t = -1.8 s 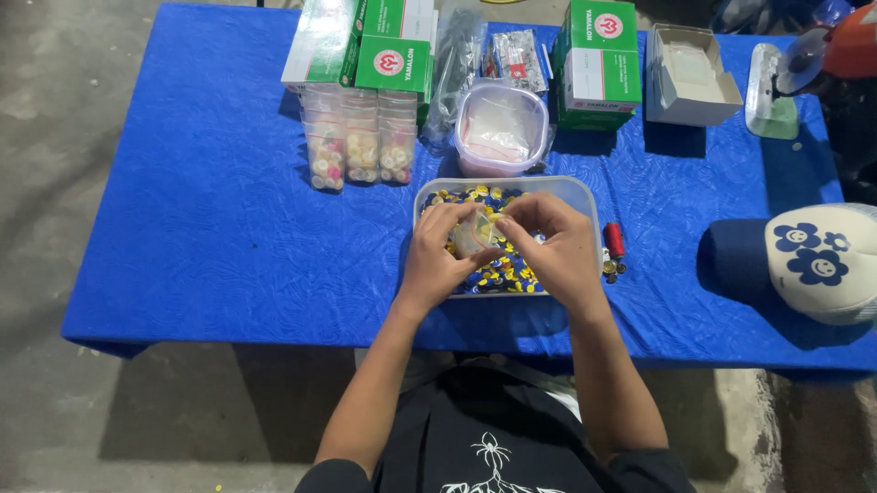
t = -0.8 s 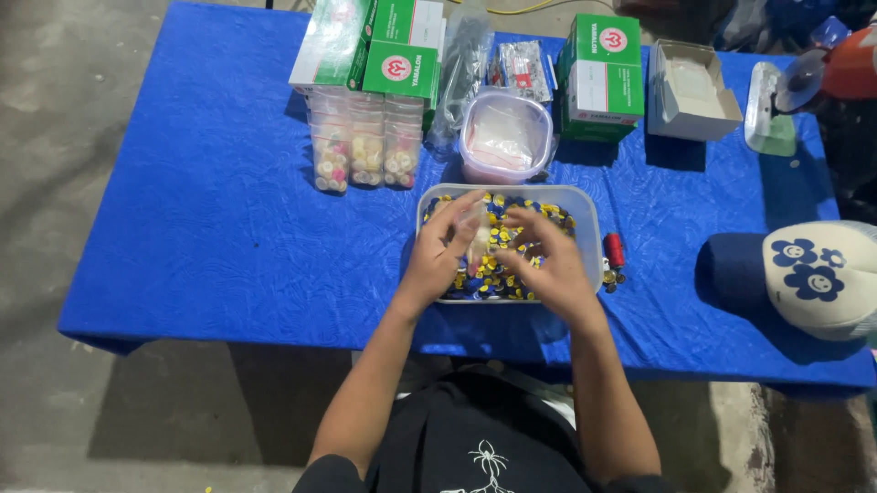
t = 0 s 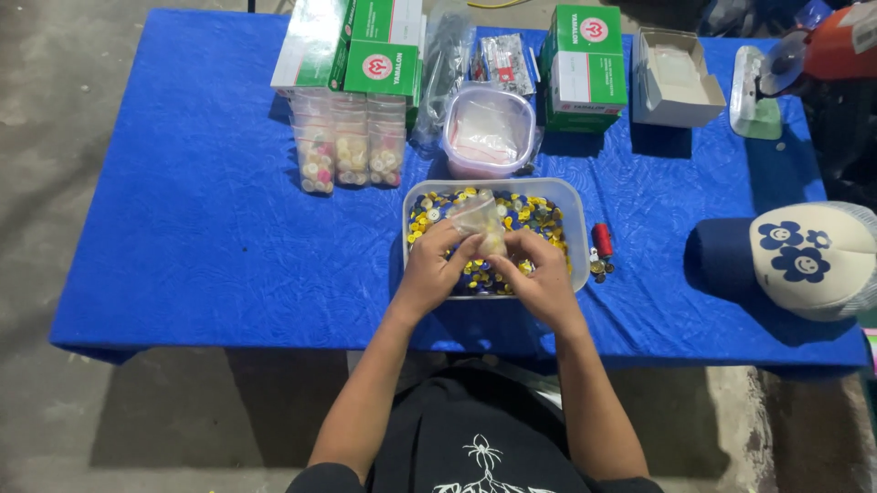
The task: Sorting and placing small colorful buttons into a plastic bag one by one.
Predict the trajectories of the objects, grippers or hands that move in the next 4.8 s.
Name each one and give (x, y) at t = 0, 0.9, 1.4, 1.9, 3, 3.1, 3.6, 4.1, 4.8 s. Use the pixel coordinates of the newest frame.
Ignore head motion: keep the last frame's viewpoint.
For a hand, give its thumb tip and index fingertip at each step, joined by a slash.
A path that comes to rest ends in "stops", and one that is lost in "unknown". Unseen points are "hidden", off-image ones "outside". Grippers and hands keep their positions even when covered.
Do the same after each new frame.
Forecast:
clear zip bag of cream and pink buttons: (480, 225) (496, 230) (498, 232) (496, 240) (496, 225) (494, 227) (458, 216) (462, 217) (462, 221)
left hand: (485, 234)/(486, 238) (494, 255)/(489, 238) (497, 255)/(484, 248) (490, 250)/(486, 244) (485, 238)/(480, 235) (487, 239)/(478, 236) (456, 232)/(442, 218) (463, 223)/(468, 216) (469, 227)/(469, 219)
right hand: (487, 257)/(492, 250) (495, 253)/(499, 246) (497, 250)/(497, 248) (495, 249)/(499, 236) (540, 234)/(546, 216) (538, 226)/(542, 210) (510, 204)/(507, 198) (521, 214)/(515, 204) (525, 218)/(515, 202)

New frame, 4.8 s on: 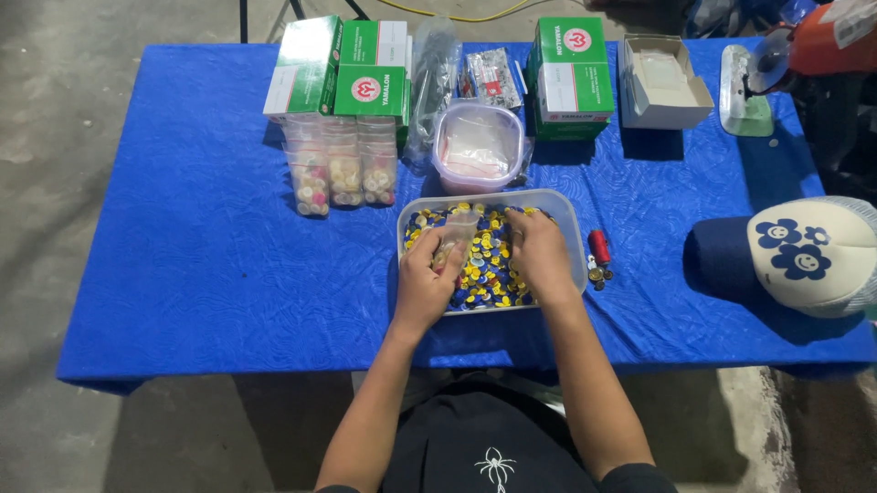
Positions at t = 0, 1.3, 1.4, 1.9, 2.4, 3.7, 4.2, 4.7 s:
clear zip bag of cream and pink buttons: (455, 238) (463, 245) (466, 250) (463, 258) (457, 250) (460, 254) (458, 254) (471, 255)
left hand: (462, 244)/(462, 235) (483, 255)/(467, 217) (481, 255)/(472, 224) (489, 269)/(470, 228) (477, 258)/(456, 227) (486, 266)/(464, 233) (484, 261)/(455, 241) (481, 261)/(451, 246)
right hand: (520, 229)/(509, 214) (514, 219)/(508, 211) (510, 221)/(516, 210) (482, 249)/(473, 232) (515, 267)/(509, 253) (507, 294)/(521, 290) (518, 355)/(545, 359) (463, 285)/(477, 276)

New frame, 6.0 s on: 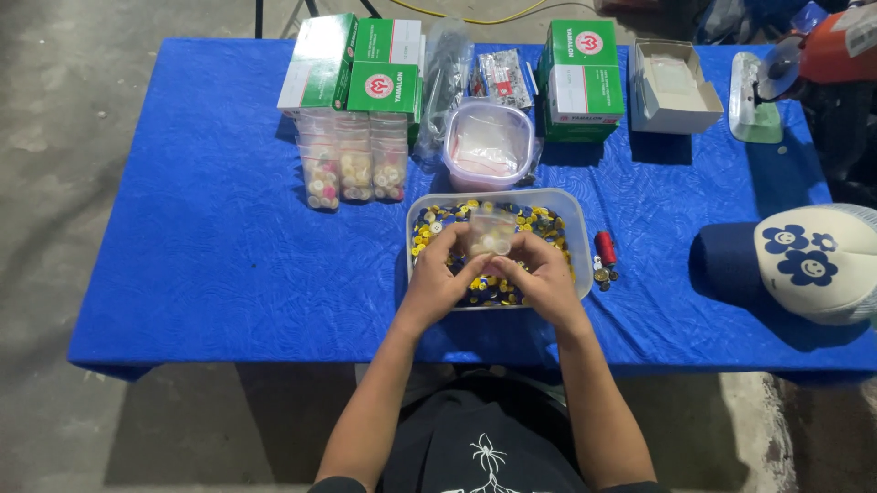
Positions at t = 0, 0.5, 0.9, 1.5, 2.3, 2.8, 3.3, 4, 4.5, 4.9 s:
clear zip bag of cream and pink buttons: (489, 240) (490, 247) (493, 251) (346, 177) (347, 177) (349, 184) stops
small clear zip bag: hidden hidden hidden hidden hidden hidden hidden (486, 252) (489, 267) (506, 262)
left hand: (488, 258)/(477, 236) (485, 251)/(487, 241) (491, 259)/(468, 265) (356, 192)/(342, 184) (366, 197)/(347, 186) (399, 191)/(384, 194) (534, 163)/(508, 138) (502, 255)/(495, 246) (498, 249)/(486, 216) (520, 291)/(512, 225)
right hand: (491, 261)/(493, 253) (486, 255)/(486, 242) (492, 256)/(494, 262) (498, 250)/(493, 240) (493, 252)/(487, 244) (494, 253)/(486, 244) (494, 253)/(488, 244) (496, 255)/(509, 206) (492, 258)/(490, 242) (518, 240)/(500, 245)

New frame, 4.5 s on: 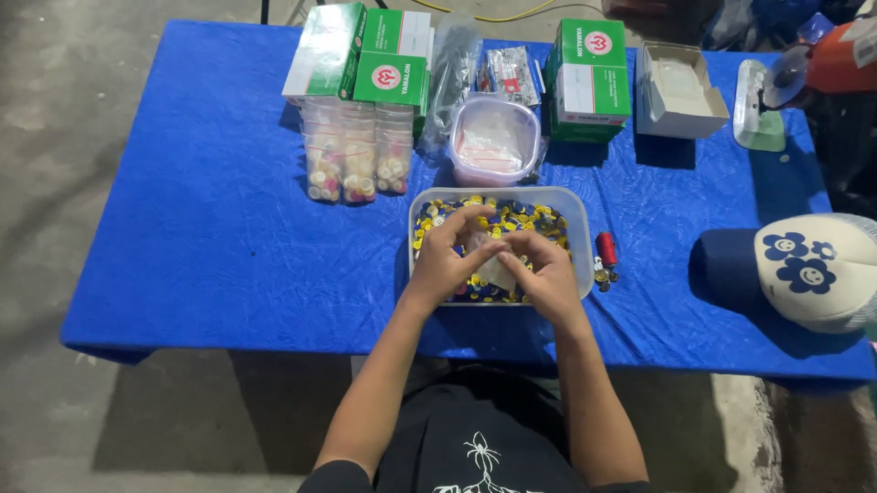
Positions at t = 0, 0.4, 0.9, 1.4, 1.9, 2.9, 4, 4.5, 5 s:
small clear zip bag: (493, 263) (511, 258) (503, 254) (490, 267) (499, 249) (498, 240) (445, 214) (422, 212) (423, 209)
left hand: (503, 245)/(493, 211) (525, 287)/(520, 221) (522, 278)/(516, 222) (510, 254)/(505, 224) (507, 277)/(507, 206) (457, 209)/(466, 213) (432, 220)/(457, 192) (404, 223)/(431, 187) (418, 217)/(427, 189)
right hand: (497, 254)/(495, 238) (523, 237)/(505, 241) (519, 235)/(504, 222) (512, 249)/(509, 229) (519, 243)/(524, 239) (528, 233)/(533, 239) (524, 230)/(538, 218) (484, 231)/(491, 205) (503, 224)/(484, 217)

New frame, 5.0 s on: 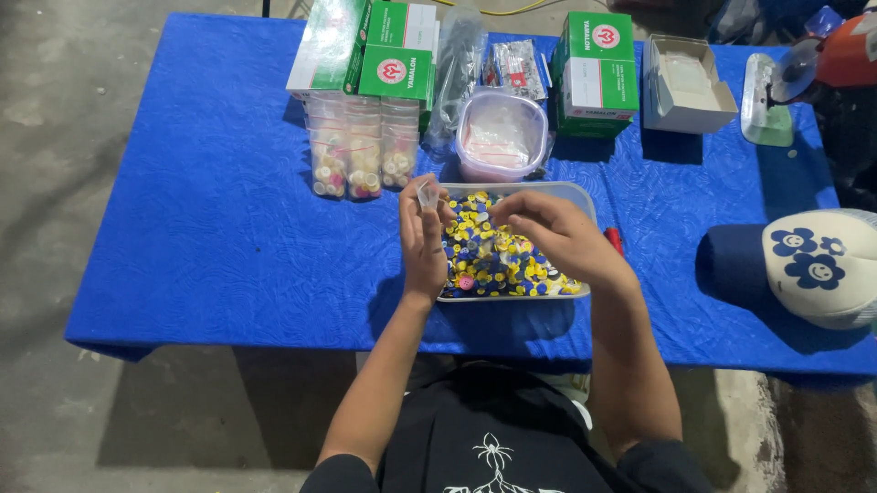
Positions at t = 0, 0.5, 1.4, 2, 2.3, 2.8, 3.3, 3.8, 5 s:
small clear zip bag: (429, 203) (438, 216) (442, 220) (443, 215) (444, 218) (447, 220) (450, 222) (453, 226) (475, 244)
left hand: (425, 211)/(433, 182) (442, 228)/(443, 198) (455, 221)/(442, 195) (461, 223)/(440, 194) (461, 225)/(442, 197) (462, 226)/(444, 197) (465, 227)/(448, 199) (471, 232)/(451, 201) (506, 270)/(480, 214)
right hand: (510, 217)/(491, 211) (519, 248)/(532, 233) (487, 220)/(478, 201) (546, 247)/(539, 229) (547, 268)/(536, 246) (567, 249)/(551, 243) (555, 263)/(540, 264) (533, 253)/(533, 228) (500, 225)/(493, 212)

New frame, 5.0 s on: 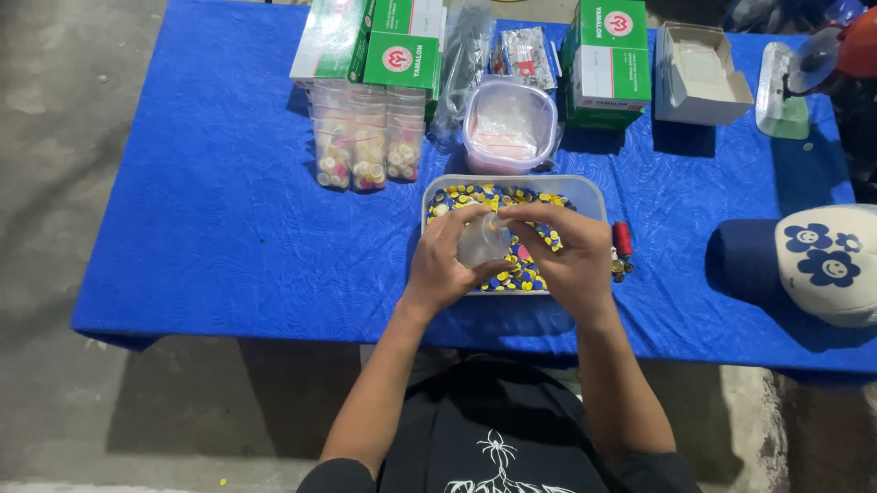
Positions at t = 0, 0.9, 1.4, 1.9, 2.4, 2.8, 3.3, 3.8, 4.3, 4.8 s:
small clear zip bag: (482, 241) (467, 226) (471, 230) (394, 203) (389, 198) (398, 194) (402, 196) (418, 198) (426, 199) (428, 199)
small pink button: (523, 252) (531, 238) (467, 241) (415, 215) (414, 205) (422, 209) hidden hidden hidden hidden
left hand: (514, 268)/(488, 210) (492, 245)/(462, 199) (496, 248)/(467, 208) (344, 191)/(398, 165) (435, 212)/(395, 154) (421, 190)/(404, 158) (431, 192)/(408, 165) (446, 197)/(424, 162) (451, 200)/(432, 166) (455, 202)/(435, 168)
right hand: (509, 223)/(502, 209) (529, 241)/(525, 224) (503, 213)/(498, 206) (513, 229)/(504, 223) (462, 243)/(450, 243) (488, 210)/(469, 189) (533, 228)/(530, 213) (561, 224)/(556, 208) (565, 223)/(559, 202) (547, 236)/(547, 198)

